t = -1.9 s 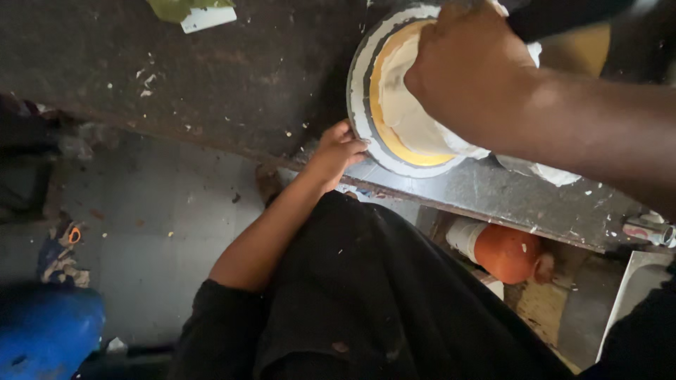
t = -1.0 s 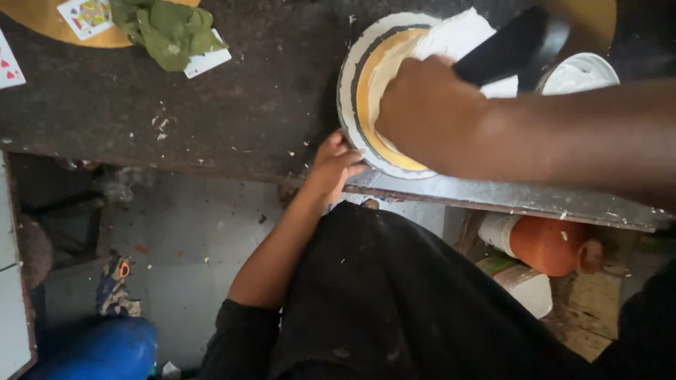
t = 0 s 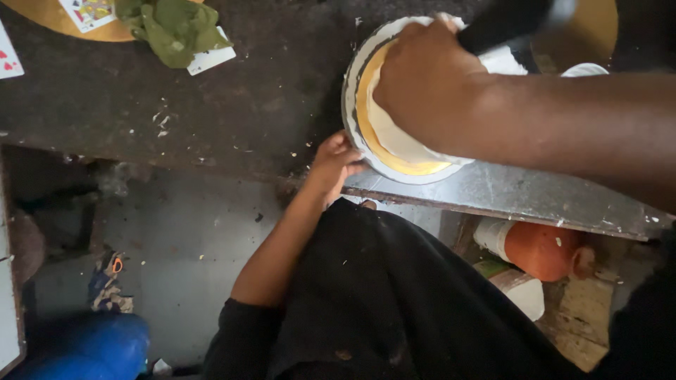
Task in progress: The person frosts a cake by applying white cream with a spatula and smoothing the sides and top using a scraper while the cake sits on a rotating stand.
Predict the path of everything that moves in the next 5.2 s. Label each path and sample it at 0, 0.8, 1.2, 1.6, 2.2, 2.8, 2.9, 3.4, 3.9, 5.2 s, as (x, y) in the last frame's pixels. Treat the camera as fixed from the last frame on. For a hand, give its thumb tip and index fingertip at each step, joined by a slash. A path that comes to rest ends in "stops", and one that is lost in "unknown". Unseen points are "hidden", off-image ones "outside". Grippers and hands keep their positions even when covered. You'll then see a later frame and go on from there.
black-handled icing spatula: (475, 38) (473, 28) (494, 71) (487, 33) (509, 55) (502, 73) (495, 31) (496, 23) (499, 44) (509, 78)
turntable with white frosted cake: (410, 106) (403, 111) (407, 87) (406, 116) (402, 113) (404, 89) (404, 112) (404, 109) (403, 107) (408, 96)
left hand: (360, 151)/(364, 133) (357, 154)/(359, 136) (351, 147)/(353, 130) (360, 158)/(361, 140) (345, 147)/(349, 130) (349, 145)/(353, 126) (356, 151)/(362, 141) (360, 153)/(362, 136) (355, 147)/(357, 133) (350, 139)/(355, 127)
right hand: (450, 131)/(426, 87) (444, 111)/(425, 90) (450, 144)/(433, 131) (449, 113)/(434, 97) (475, 126)/(443, 105) (454, 141)/(440, 131) (452, 112)/(433, 100) (455, 109)/(430, 94) (445, 127)/(408, 116) (453, 142)/(434, 129)

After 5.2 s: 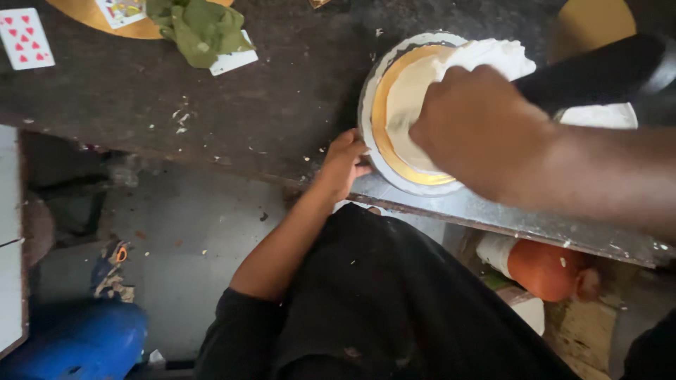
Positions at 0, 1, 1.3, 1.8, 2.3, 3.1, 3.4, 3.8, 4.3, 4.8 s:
black-handled icing spatula: (533, 91) (535, 59) (533, 52) (539, 92) (537, 87) (520, 106) (589, 207) (586, 207) (533, 197) (490, 149)
turntable with white frosted cake: (428, 106) (428, 125) (424, 120) (442, 93) (433, 99) (435, 96) (439, 102) (418, 107) (396, 97) (412, 88)
left hand: (367, 144)/(372, 133) (375, 164)/(382, 152) (382, 169)/(388, 162) (337, 111)/(371, 115) (343, 128)/(375, 127) (341, 86)/(378, 89) (357, 104)/(356, 82) (348, 92)/(346, 68) (329, 53)/(329, 37) (347, 25)/(365, 39)
right hand: (473, 151)/(454, 138) (482, 127)/(465, 104) (480, 125)/(463, 112) (472, 164)/(461, 159) (485, 160)/(470, 149) (473, 177)/(471, 173) (613, 240)/(586, 225) (572, 224)/(584, 217) (514, 228)/(532, 209) (474, 145)/(485, 129)

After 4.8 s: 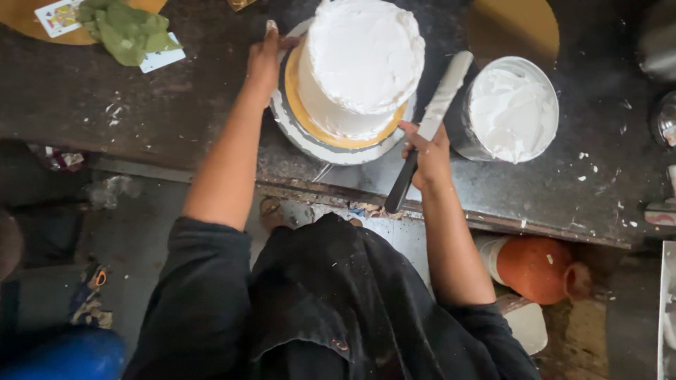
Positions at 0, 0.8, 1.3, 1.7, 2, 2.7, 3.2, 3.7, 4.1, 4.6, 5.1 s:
black-handled icing spatula: (427, 132) (462, 131) (607, 177) (571, 179) (536, 162) (340, 64) (341, 35) (338, 81) (331, 67) (351, 31) (331, 48)
turntable with white frosted cake: (346, 82) (345, 85) (348, 82) (340, 83) (326, 84) (366, 84) (375, 84) (378, 83) (381, 90) (388, 97) (382, 97)
left hand: (270, 27)/(296, 42) (258, 46)/(279, 47) (266, 96)/(270, 85) (262, 110)/(265, 99) (249, 114)/(252, 104) (284, 107)/(308, 98) (300, 114)/(317, 105) (303, 117)/(338, 129) (306, 102)/(330, 107) (312, 128)/(343, 138) (314, 127)/(342, 134)
right hand: (409, 129)/(421, 114) (463, 139)/(459, 119) (609, 175)/(580, 163) (569, 181)/(552, 163) (559, 171)/(532, 152) (375, 83)/(370, 74) (379, 54)/(373, 47) (372, 89)/(363, 81) (377, 88)/(358, 79) (384, 30)/(386, 23) (369, 55)/(369, 50)

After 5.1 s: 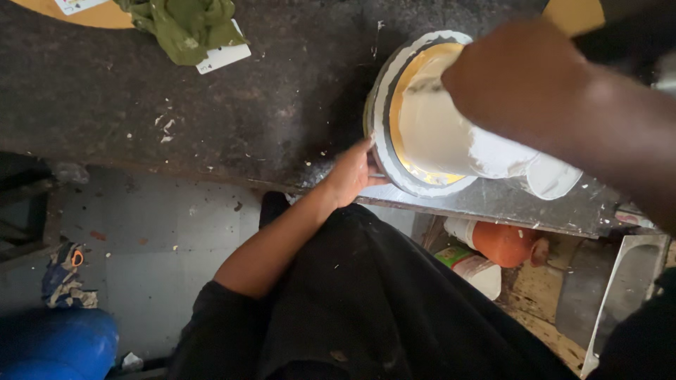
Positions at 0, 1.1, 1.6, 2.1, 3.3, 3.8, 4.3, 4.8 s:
black-handled icing spatula: (446, 82) (546, 71) (544, 73) (536, 82) (540, 117) (542, 113) (543, 111) (545, 105)
turntable with white frosted cake: (446, 114) (431, 117) (432, 115) (434, 114) (440, 102) (444, 101) (441, 97) (439, 95)
left hand: (370, 136)/(390, 141) (360, 127)/(380, 131) (363, 130)/(380, 135) (362, 132)/(378, 134) (315, 94)/(369, 98) (304, 90)/(370, 98) (300, 95)/(363, 105) (308, 91)/(376, 105)
right hand: (494, 103)/(492, 96) (499, 144)/(479, 124) (486, 145)/(471, 129) (486, 147)/(469, 129) (490, 170)/(479, 161) (482, 168)/(476, 165) (488, 165)/(482, 161) (486, 159)/(480, 153)

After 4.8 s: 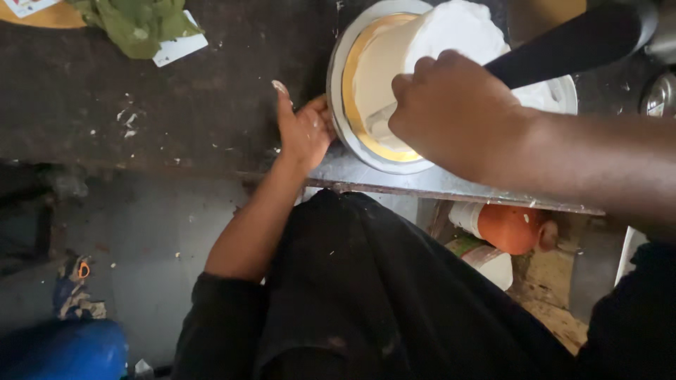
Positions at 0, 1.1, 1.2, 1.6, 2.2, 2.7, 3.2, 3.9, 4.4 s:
black-handled icing spatula: (503, 72) (498, 17) (499, 65) (492, 32) (497, 62) (504, 33) (486, 77) (487, 79) (490, 82)
turntable with white frosted cake: (410, 76) (409, 102) (409, 87) (403, 100) (404, 84) (409, 99) (404, 80) stops
left hand: (277, 84)/(348, 92) (315, 107)/(356, 113) (311, 104)/(354, 108) (316, 109)/(351, 109) (317, 106)/(352, 113) (322, 112)/(357, 120) (283, 71)/(342, 80) (295, 107)/(344, 109) (290, 102)/(348, 110)
right hand: (450, 134)/(444, 129) (462, 120)/(431, 98) (452, 126)/(436, 112) (447, 115)/(428, 98) (439, 113)/(426, 104) (446, 104)/(430, 88) (441, 139)/(428, 128) (438, 145)/(426, 137) (443, 146)/(435, 140)

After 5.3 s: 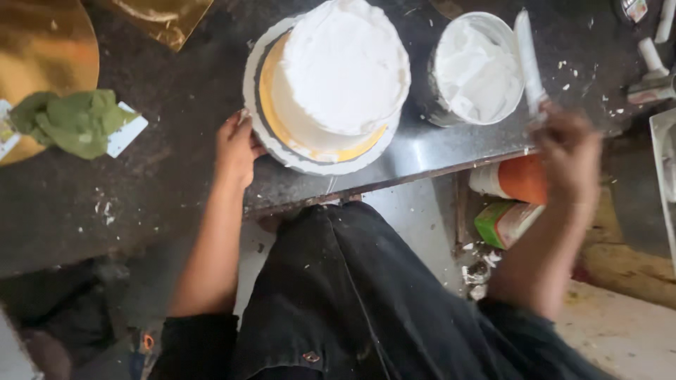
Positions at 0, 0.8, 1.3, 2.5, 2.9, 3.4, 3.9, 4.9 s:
black-handled icing spatula: (539, 100) (423, 139) (395, 135) (387, 165) (459, 143) (447, 155) (387, 151) (390, 164)
turntable with white frosted cake: (325, 90) (300, 96) (296, 92) (287, 85) (289, 92) (291, 99) stops
left hand: (248, 117)/(254, 109) (231, 123)/(229, 109) (222, 99)/(223, 91) (246, 151)/(257, 145) (220, 137)/(236, 130) (249, 151)/(249, 140) (219, 109)/(229, 103) (233, 157)/(250, 145)
right hand: (532, 127)/(536, 116) (424, 146)/(428, 111) (392, 132)/(393, 100) (383, 168)/(382, 139) (452, 165)/(461, 145) (444, 169)/(459, 139) (382, 148)/(384, 117) (386, 167)/(386, 137)

